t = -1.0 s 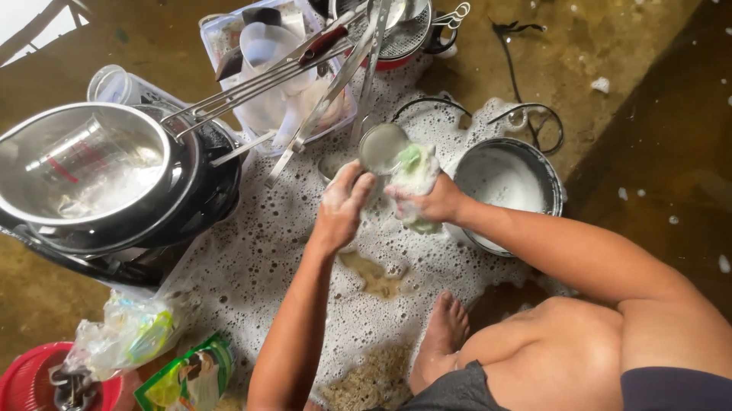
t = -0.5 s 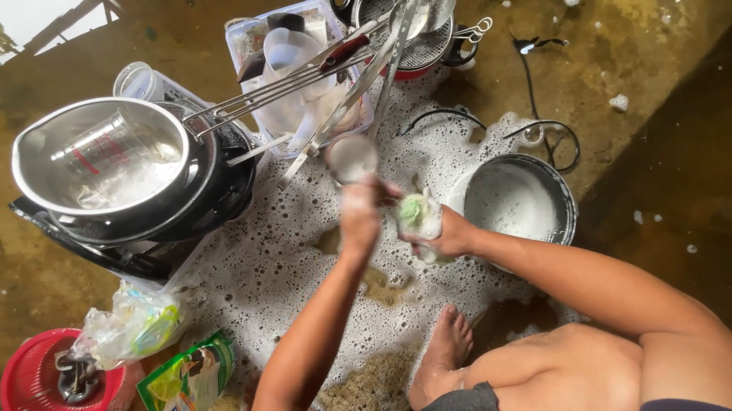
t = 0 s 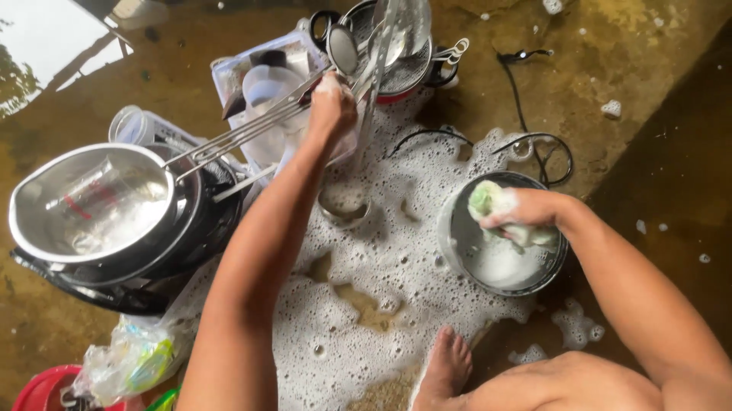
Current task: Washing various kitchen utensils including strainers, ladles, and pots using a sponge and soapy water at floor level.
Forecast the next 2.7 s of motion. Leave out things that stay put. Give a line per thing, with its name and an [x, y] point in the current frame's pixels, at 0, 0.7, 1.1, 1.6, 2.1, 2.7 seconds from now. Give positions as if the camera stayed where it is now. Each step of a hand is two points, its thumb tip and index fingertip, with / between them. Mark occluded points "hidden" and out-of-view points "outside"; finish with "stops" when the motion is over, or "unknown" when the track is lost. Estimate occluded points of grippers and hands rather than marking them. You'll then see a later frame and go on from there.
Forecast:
small metal mesh strainer: [342, 50] [357, 33] [357, 33] [357, 33] hidden hidden
soapy green sponge: [492, 205] [494, 220] [513, 242] hidden hidden hidden
clear measuring cup with red markings: [91, 196] [91, 196] [99, 193] [103, 184] [309, 261] [45, 177]
left hand: [346, 91]/[347, 88] [334, 152]/[323, 149] [115, 217]/[86, 197] [114, 219]/[85, 194] [271, 307]/[289, 264] [46, 245]/[1, 199]
right hand: [483, 237]/[489, 237] [489, 235]/[487, 206] [488, 233]/[496, 211] [487, 245]/[488, 223] [486, 261]/[484, 231] [478, 252]/[480, 233]

